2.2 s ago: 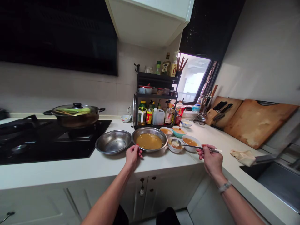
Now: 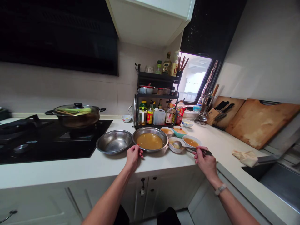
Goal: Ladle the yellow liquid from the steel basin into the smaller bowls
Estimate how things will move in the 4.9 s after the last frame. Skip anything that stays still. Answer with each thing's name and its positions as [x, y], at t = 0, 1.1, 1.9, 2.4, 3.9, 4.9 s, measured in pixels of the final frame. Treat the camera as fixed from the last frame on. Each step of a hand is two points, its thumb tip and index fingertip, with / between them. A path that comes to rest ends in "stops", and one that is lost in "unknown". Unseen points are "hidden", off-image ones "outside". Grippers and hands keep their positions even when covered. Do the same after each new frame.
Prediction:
steel ladle: [188, 148] [190, 147] [184, 138] [181, 137] [189, 142] [189, 145]
right hand: [197, 148]/[196, 148] [201, 145]/[202, 146] [195, 135]/[196, 136] [189, 142]/[187, 139] [201, 139]/[203, 140] [195, 147]/[193, 145]

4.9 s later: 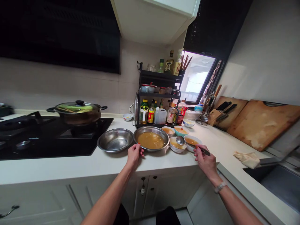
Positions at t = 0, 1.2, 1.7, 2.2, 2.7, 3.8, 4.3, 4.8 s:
steel ladle: [190, 146] [193, 148] [192, 143] [175, 140] [189, 145] [191, 146] [185, 142] [179, 142]
right hand: [196, 147]/[195, 145] [204, 146]/[205, 147] [204, 141]/[205, 142] [183, 139]/[183, 138] [195, 147]/[194, 145] [203, 144]/[205, 145] [196, 139]/[198, 141] [186, 146]/[184, 142]

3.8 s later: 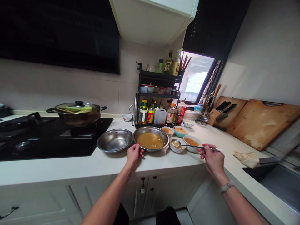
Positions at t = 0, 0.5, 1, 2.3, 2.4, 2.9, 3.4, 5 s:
steel ladle: [190, 146] [185, 142] [178, 142] [191, 147] [192, 145] [178, 138] [191, 142] [196, 153]
left hand: [140, 143]/[141, 148] [140, 143]/[141, 148] [140, 143]/[141, 148] [141, 143]/[141, 148] [140, 143]/[141, 148] [140, 144]/[142, 150] [172, 151]/[169, 151] [175, 150]/[170, 143]
right hand: [202, 143]/[204, 144] [196, 139]/[197, 140] [186, 145]/[183, 142] [203, 144]/[204, 145] [204, 143]/[205, 144] [187, 137]/[186, 137] [198, 149]/[195, 145] [209, 152]/[207, 153]

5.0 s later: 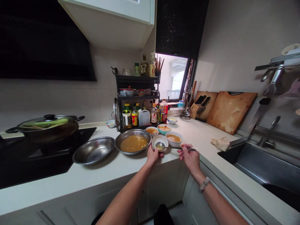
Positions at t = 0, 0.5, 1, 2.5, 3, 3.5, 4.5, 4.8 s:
steel ladle: [172, 148] [169, 139] [149, 140] [172, 140] [160, 137] [149, 141] [183, 141] [185, 141]
right hand: [182, 144]/[182, 146] [178, 135]/[178, 136] [156, 144]/[153, 142] [181, 135]/[182, 137] [168, 132]/[168, 134] [157, 147]/[154, 145] [191, 139]/[191, 141] [194, 137]/[196, 138]

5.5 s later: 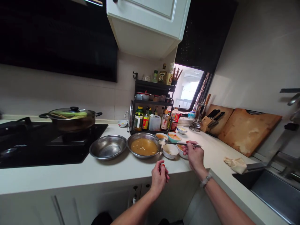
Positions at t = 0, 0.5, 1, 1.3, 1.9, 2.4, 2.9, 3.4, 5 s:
steel ladle: [177, 144] [155, 152] [154, 154] [145, 143] [147, 139] [179, 141] [178, 144] [171, 136] [179, 144]
left hand: [164, 163]/[164, 161] [160, 159]/[156, 148] [153, 154]/[155, 149] [148, 145]/[148, 144] [148, 141]/[149, 140] [180, 143]/[181, 143] [174, 141]/[176, 141] [166, 134]/[168, 133] [179, 143]/[180, 144]
right hand: [186, 140]/[187, 142] [158, 155]/[154, 151] [157, 162]/[155, 151] [201, 155]/[198, 149] [210, 164]/[208, 161] [211, 164]/[208, 164] [212, 164]/[208, 165] [197, 159]/[193, 160] [191, 158]/[194, 152]

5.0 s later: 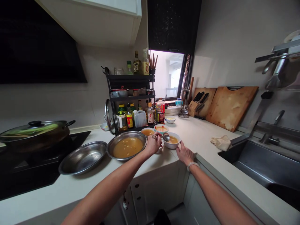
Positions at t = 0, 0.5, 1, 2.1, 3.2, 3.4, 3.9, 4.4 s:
steel ladle: [160, 137] [159, 138] [149, 133] [127, 134] [159, 134] [158, 133] [146, 131] [118, 140]
left hand: [161, 136]/[162, 137] [155, 134]/[156, 133] [144, 131]/[145, 130] [120, 133]/[127, 132] [155, 130]/[158, 130] [152, 130]/[155, 128] [138, 129]/[141, 127] [113, 139]/[118, 138]
right hand: [178, 147]/[181, 141] [178, 147]/[181, 141] [179, 147]/[180, 141] [179, 147]/[179, 142] [179, 147]/[178, 148] stops

